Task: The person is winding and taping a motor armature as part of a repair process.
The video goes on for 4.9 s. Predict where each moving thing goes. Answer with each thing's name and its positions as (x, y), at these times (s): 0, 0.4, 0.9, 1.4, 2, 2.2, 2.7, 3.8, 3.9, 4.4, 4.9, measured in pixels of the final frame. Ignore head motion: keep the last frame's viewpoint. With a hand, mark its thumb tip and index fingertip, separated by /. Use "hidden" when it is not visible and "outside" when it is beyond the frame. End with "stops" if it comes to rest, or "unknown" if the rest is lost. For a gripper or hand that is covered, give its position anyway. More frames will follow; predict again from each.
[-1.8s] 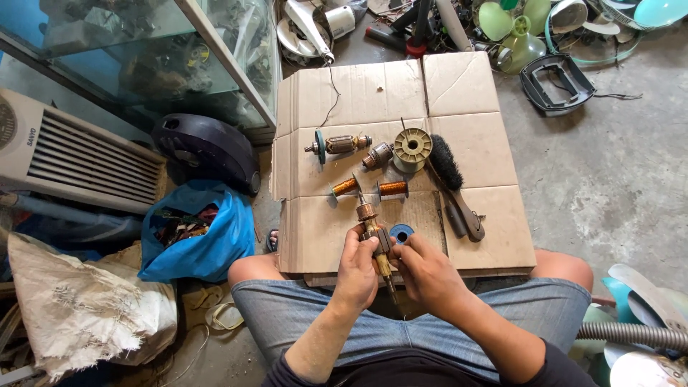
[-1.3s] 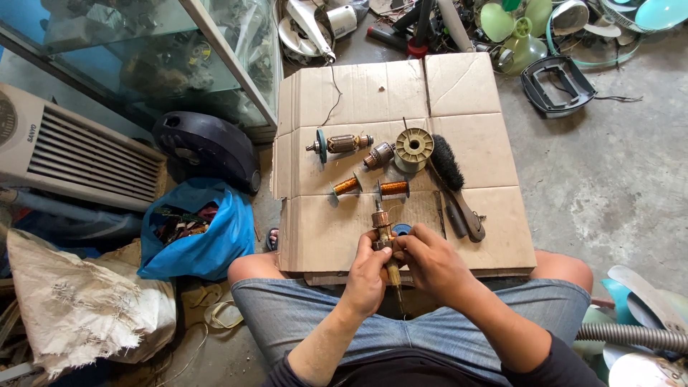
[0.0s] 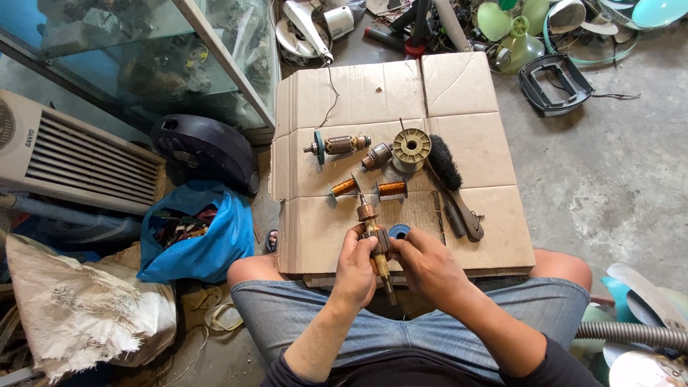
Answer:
left hand: (371, 238)/(373, 224) (381, 241)/(379, 226) (388, 250)/(390, 235) (383, 244)/(382, 231) (372, 233)/(371, 221) (382, 240)/(382, 228) (384, 251)/(385, 235) (373, 237)/(377, 225) (369, 236)/(374, 225) (377, 239)/(379, 226) (382, 238)/(385, 225)
right hand: (393, 248)/(390, 249) (396, 254)/(393, 255) (400, 235)/(398, 238) (399, 236)/(395, 240) (390, 254)/(389, 255) (399, 248)/(393, 248) (401, 234)/(397, 238) (394, 244)/(392, 244) (395, 246)/(391, 247) (392, 247)/(389, 246) (395, 228)/(392, 229)

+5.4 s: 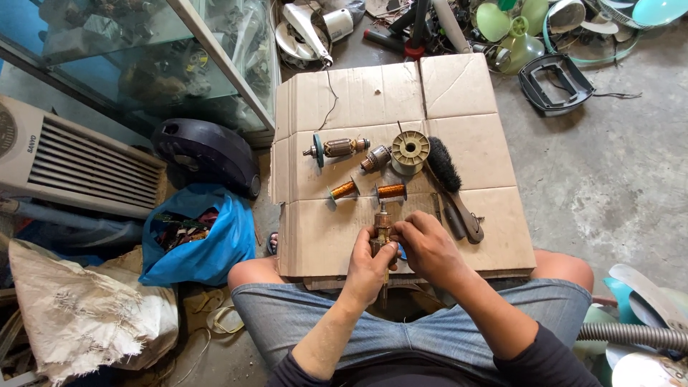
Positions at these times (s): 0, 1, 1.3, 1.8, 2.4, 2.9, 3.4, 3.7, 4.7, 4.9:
motor armature with copper commutator and bare shaft: (384, 245) (370, 232) (367, 235) (368, 239) (359, 238) (337, 234) (336, 235) (330, 234) (338, 240) (338, 241)
small blue wire spool: (402, 250) (402, 250) (402, 250) (392, 248) (391, 238) (412, 247) (411, 233) (411, 235) (408, 230) (404, 230)
left hand: (394, 243)/(388, 232) (385, 230)/(371, 219) (386, 239)/(370, 222) (387, 243)/(371, 223) (377, 240)/(362, 220) (354, 235)/(336, 216) (353, 236)/(339, 218) (349, 235)/(333, 216) (356, 242)/(339, 221) (356, 243)/(339, 222)
right hand: (396, 230)/(393, 230) (390, 241)/(391, 242) (420, 233)/(415, 230) (407, 254)/(399, 232) (401, 246)/(399, 219) (422, 254)/(412, 220) (421, 243)/(420, 213) (421, 246)/(423, 219) (420, 254)/(425, 225) (417, 256)/(417, 220)

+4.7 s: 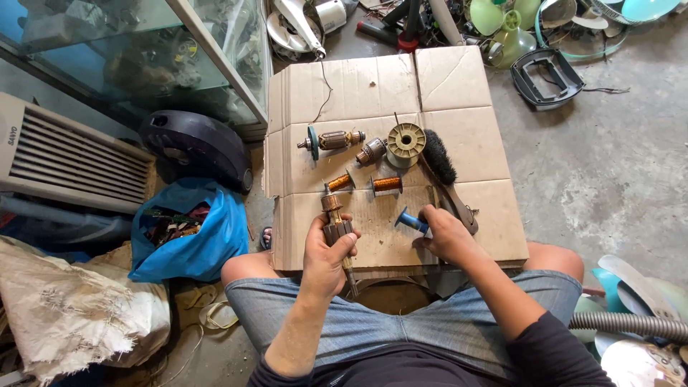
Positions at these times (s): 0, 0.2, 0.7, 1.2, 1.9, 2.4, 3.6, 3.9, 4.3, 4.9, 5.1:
motor armature with copper commutator and bare shaft: (338, 233) (337, 234) (335, 239) (333, 239) (327, 236) (328, 239) (337, 241) (337, 242) (377, 255) (390, 262) (384, 257)
small blue wire spool: (413, 223) (411, 222) (413, 223) (414, 222) (410, 218) (408, 226) (414, 217) (407, 216) (406, 209) (408, 210) (413, 215)
left hand: (356, 235)/(339, 214) (356, 236)/(339, 215) (355, 243)/(339, 221) (352, 242)/(336, 221) (344, 240)/(330, 218) (346, 242)/(331, 219) (354, 245)/(340, 221) (355, 246)/(340, 222) (391, 267)/(385, 237) (402, 277)/(401, 249) (395, 274)/(394, 245)
right hand: (417, 247)/(423, 219) (415, 249)/(415, 213) (424, 244)/(417, 217) (420, 239)/(418, 214) (418, 227)/(408, 210) (418, 232)/(421, 218) (421, 227)/(416, 213) (416, 225)/(423, 220) (410, 219)/(419, 218) (412, 219)/(418, 200) (415, 221)/(416, 205)

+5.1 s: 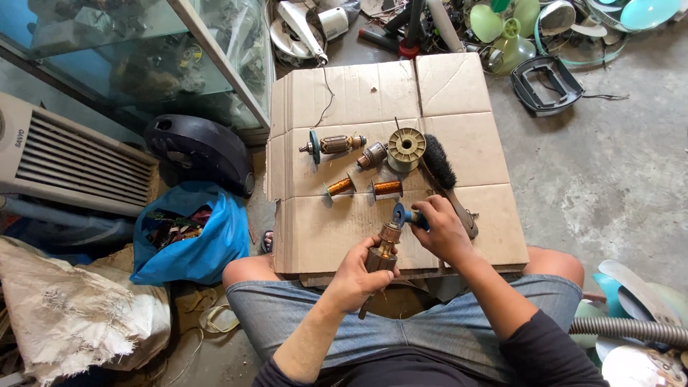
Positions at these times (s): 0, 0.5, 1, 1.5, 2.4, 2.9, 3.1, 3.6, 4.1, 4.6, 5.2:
motor armature with copper commutator and bare shaft: (382, 259) (371, 256) (376, 259) (367, 260) (372, 257) (368, 245) (366, 244) (364, 240) (369, 240) (379, 246) (384, 251)
small blue wire spool: (411, 217) (415, 224) (412, 211) (420, 207) (420, 199) stops
left hand: (393, 275)/(392, 247) (383, 269)/(383, 244) (386, 275)/(388, 252) (379, 275)/(380, 249) (384, 271)/(387, 240) (384, 252)/(374, 225) (379, 252)/(373, 226) (364, 242)/(367, 222) (363, 241)/(371, 225) (381, 247)/(379, 229) (389, 257)/(387, 240)
right hand: (413, 224)/(414, 207) (411, 237)/(415, 210) (411, 220)/(413, 206) (424, 214)/(426, 205) (405, 230)/(392, 234) (423, 246)/(397, 206) (383, 271)/(387, 229) (386, 262)/(381, 251) (387, 267)/(382, 255) (396, 254)/(389, 254) (396, 238)/(393, 238)

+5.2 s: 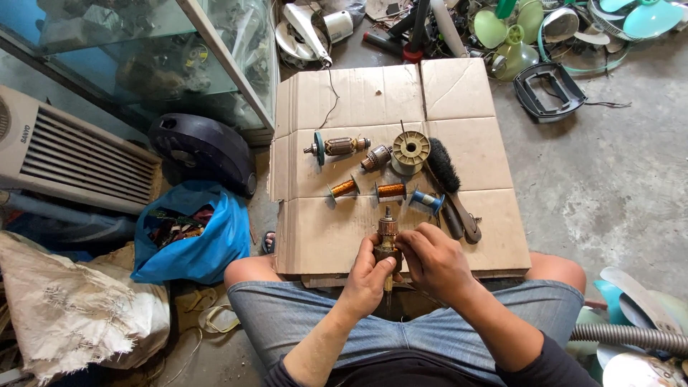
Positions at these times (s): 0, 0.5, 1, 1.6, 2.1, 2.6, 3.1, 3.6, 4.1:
left hand: (392, 258)/(390, 242) (379, 249)/(379, 234) (375, 244)/(380, 232) (390, 260)/(393, 242) (384, 257)/(384, 238) (374, 247)/(379, 235) (383, 258)/(388, 241) (390, 265)/(391, 243) (378, 251)/(378, 237)
right hand: (400, 239)/(398, 239) (399, 249)/(396, 250) (395, 273)/(390, 265) (405, 254)/(400, 246) (402, 253)/(399, 244) (394, 270)/(391, 263) (402, 266)/(396, 256) (402, 248)/(401, 240) (396, 259)/(395, 258)

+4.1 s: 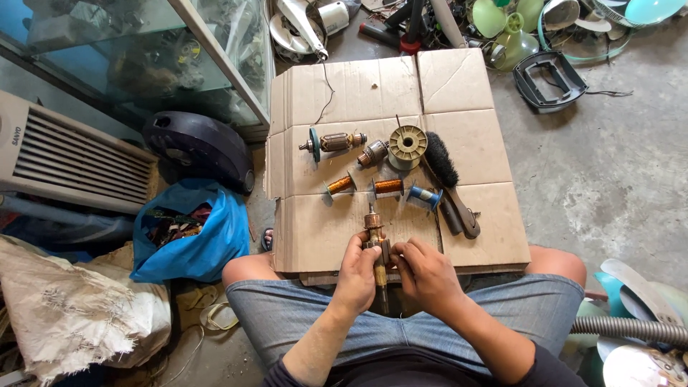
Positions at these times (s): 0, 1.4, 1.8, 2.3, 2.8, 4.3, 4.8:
left hand: (376, 247)/(376, 233) (367, 238)/(372, 226) (379, 244)/(377, 231) (385, 252)/(386, 241) (384, 248)/(384, 238) (380, 247)/(381, 231) (385, 251)/(388, 241)
right hand: (394, 255)/(392, 254) (394, 271)/(389, 264) (391, 258)/(390, 258) (398, 244)/(400, 247) (400, 242)/(398, 244) (393, 268)/(388, 259) (401, 247)/(395, 246)

